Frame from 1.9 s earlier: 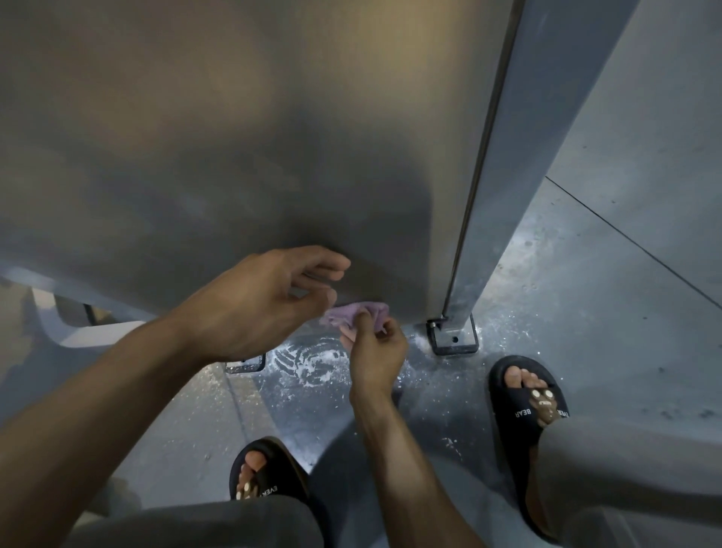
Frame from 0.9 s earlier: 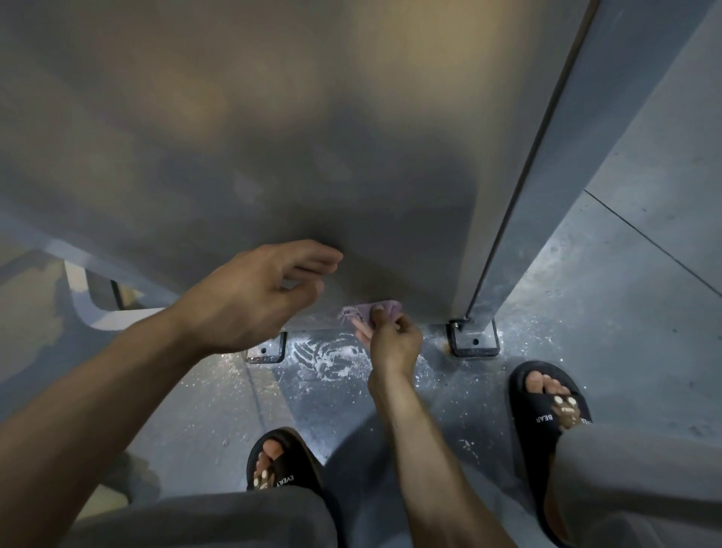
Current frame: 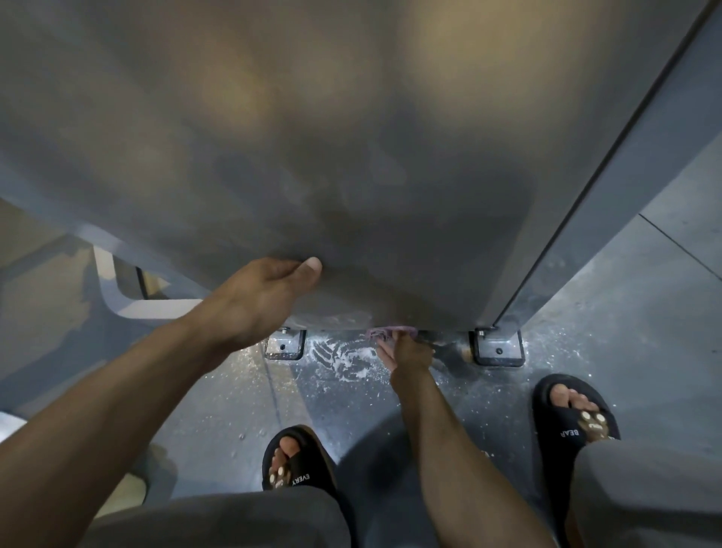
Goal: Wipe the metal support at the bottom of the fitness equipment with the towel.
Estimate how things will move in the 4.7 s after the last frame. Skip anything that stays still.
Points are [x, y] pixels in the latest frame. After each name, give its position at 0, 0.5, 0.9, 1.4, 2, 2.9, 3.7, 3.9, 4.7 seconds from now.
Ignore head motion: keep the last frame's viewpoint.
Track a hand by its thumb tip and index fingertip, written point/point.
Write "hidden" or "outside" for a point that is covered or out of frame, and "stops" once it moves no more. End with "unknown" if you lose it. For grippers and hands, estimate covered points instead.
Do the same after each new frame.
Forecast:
small purple towel: [390, 333] [377, 311] [377, 334] [356, 324] [359, 330] [333, 316] [328, 329] [310, 314] [329, 333]
left hand: [318, 254]/[323, 269] [304, 257]/[314, 271] [296, 262]/[311, 268] [295, 266]/[310, 270] [289, 266]/[305, 267] [246, 275]/[261, 266] [223, 279]/[235, 265] stops
right hand: [394, 336]/[389, 335] [378, 313]/[377, 315] [379, 334]/[373, 335] [358, 324]/[357, 323] [360, 332]/[354, 335] [332, 318]/[334, 320] [329, 328]/[326, 328] [313, 319]/[316, 318] [328, 336]/[324, 335]

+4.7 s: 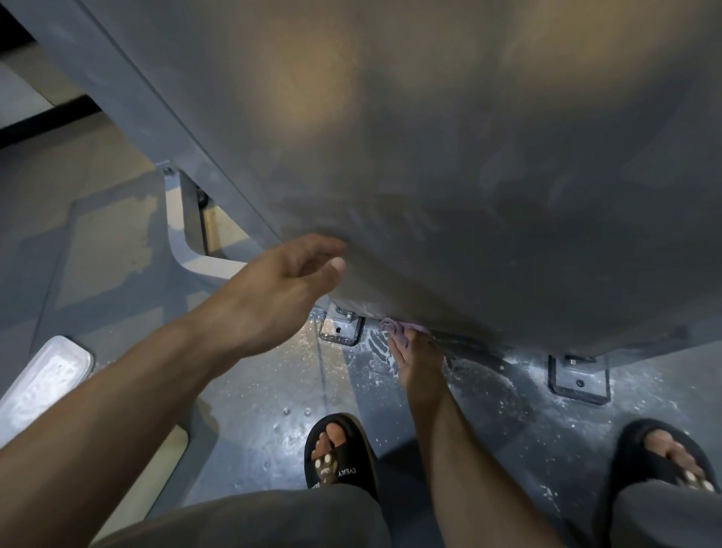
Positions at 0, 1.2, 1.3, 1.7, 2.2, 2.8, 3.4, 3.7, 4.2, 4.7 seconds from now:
small purple towel: [402, 329] [380, 324] [374, 320] [372, 298] [370, 323] [335, 318] [365, 343] [355, 320] [332, 319] [321, 321]
left hand: [340, 257]/[350, 242] [313, 254]/[319, 240] [316, 254]/[321, 240] [319, 251]/[325, 234] [310, 252]/[318, 237] [315, 249]/[323, 235] [313, 248]/[321, 231] [319, 250]/[329, 236] [308, 253]/[317, 233] [327, 241]/[336, 232]
right hand: [402, 332]/[395, 329] [374, 328]/[370, 323] [369, 325]/[364, 319] [369, 302]/[375, 302] [365, 327]/[359, 323] [342, 317]/[335, 313] [363, 344]/[365, 342] [352, 320]/[352, 319] [327, 320]/[328, 319] [317, 325]/[317, 321]

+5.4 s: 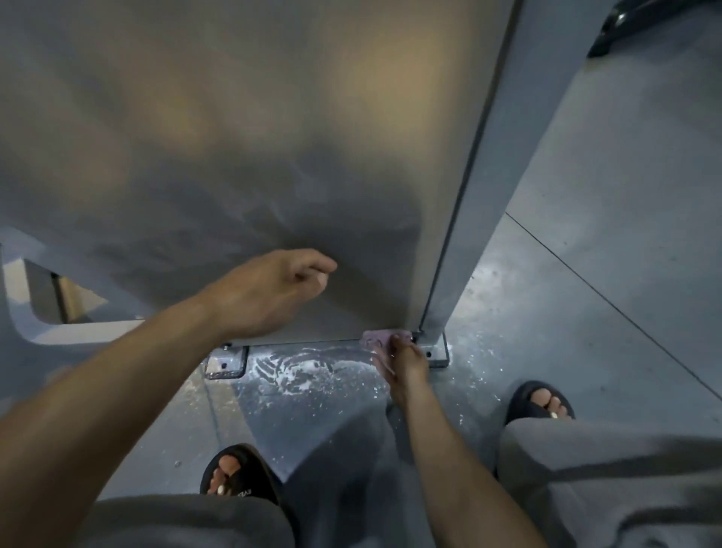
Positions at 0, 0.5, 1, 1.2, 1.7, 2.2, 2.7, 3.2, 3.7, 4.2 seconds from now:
small purple towel: [385, 341] [433, 334] [435, 374] [466, 368] [670, 217] [587, 294] [501, 322] [454, 287] [430, 290] [439, 298]
left hand: [332, 276]/[339, 270] [357, 283]/[368, 273] [351, 301]/[361, 291] [352, 299]/[363, 291] [378, 317]/[394, 311] [404, 356]/[408, 357] [420, 369]/[426, 362] [425, 361]/[441, 352] [424, 360]/[441, 346] [422, 359]/[435, 348]
right hand: [391, 342]/[382, 340] [444, 328]/[434, 333] [435, 370]/[428, 376] [458, 360]/[457, 361] [651, 204]/[654, 222] [593, 286]/[593, 302] [492, 318]/[505, 330] [450, 287]/[452, 293] [429, 284]/[424, 282] [441, 301]/[432, 292]

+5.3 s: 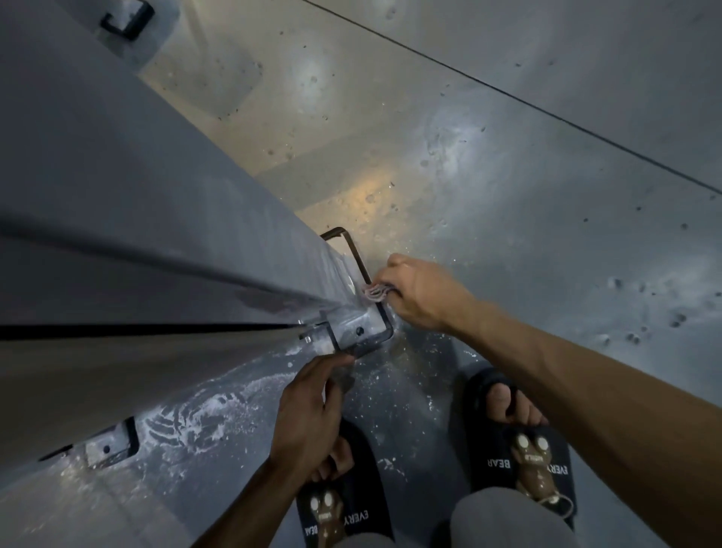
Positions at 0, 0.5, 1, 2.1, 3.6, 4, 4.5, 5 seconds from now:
small purple towel: [377, 293] [392, 328] [358, 348] [327, 340] [321, 346] [384, 333] [381, 325] [334, 343]
left hand: [333, 377]/[355, 357] [303, 416]/[326, 395] [304, 403]/[325, 384] [305, 398]/[320, 379] [332, 344]/[326, 341] [387, 338]/[388, 321] [395, 324]/[390, 311] [339, 341]/[338, 346]
right hand: [375, 289]/[369, 287] [390, 329]/[389, 309] [356, 351]/[358, 336] [332, 352]/[332, 337] [401, 369]/[385, 367] [395, 382]/[379, 384] [399, 382]/[389, 391] [403, 381]/[387, 382]

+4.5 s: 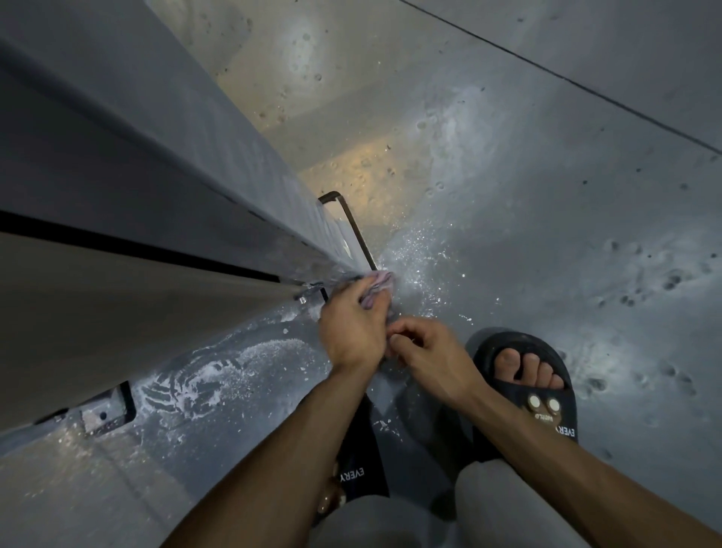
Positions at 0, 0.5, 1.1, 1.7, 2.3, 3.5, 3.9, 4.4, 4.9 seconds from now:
small purple towel: [377, 287] [329, 306] [323, 312] [335, 307] [378, 298] [367, 293] [316, 316] [336, 317] [398, 296]
left hand: [391, 285]/[385, 273] [334, 303]/[333, 309] [326, 309]/[327, 299] [338, 304]/[341, 297] [379, 299]/[382, 282] [363, 295]/[361, 284] [320, 312]/[318, 321] [339, 318]/[337, 317] [391, 296]/[400, 284]
right hand: [394, 342]/[385, 350] [398, 341]/[382, 341] [406, 339]/[389, 338] [406, 336]/[389, 335] [405, 337]/[389, 335] [400, 343]/[386, 342] [404, 340]/[389, 340] [395, 341]/[382, 342] [394, 350]/[384, 356]

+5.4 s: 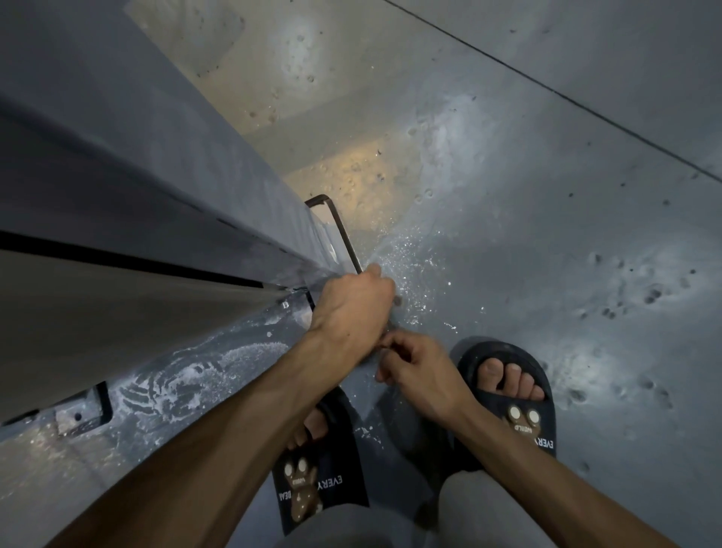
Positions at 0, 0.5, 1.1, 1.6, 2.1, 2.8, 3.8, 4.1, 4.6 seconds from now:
small purple towel: [396, 299] [372, 309] [352, 324] [353, 319] [359, 337] [337, 329] [336, 297] [326, 293] [330, 293]
left hand: [370, 291]/[380, 279] [367, 311]/[378, 297] [339, 335]/[350, 314] [351, 325]/[355, 318] [338, 320]/[349, 319] [347, 324]/[342, 320] [297, 344]/[321, 338] [295, 344]/[314, 332] [296, 345]/[314, 332]
right hand: [388, 358]/[375, 365] [381, 351]/[367, 350] [346, 319]/[348, 320] [352, 334]/[359, 343] [375, 320]/[384, 325] [341, 340]/[354, 342] [342, 288]/[353, 288] [328, 288]/[341, 285] [327, 276]/[344, 276]

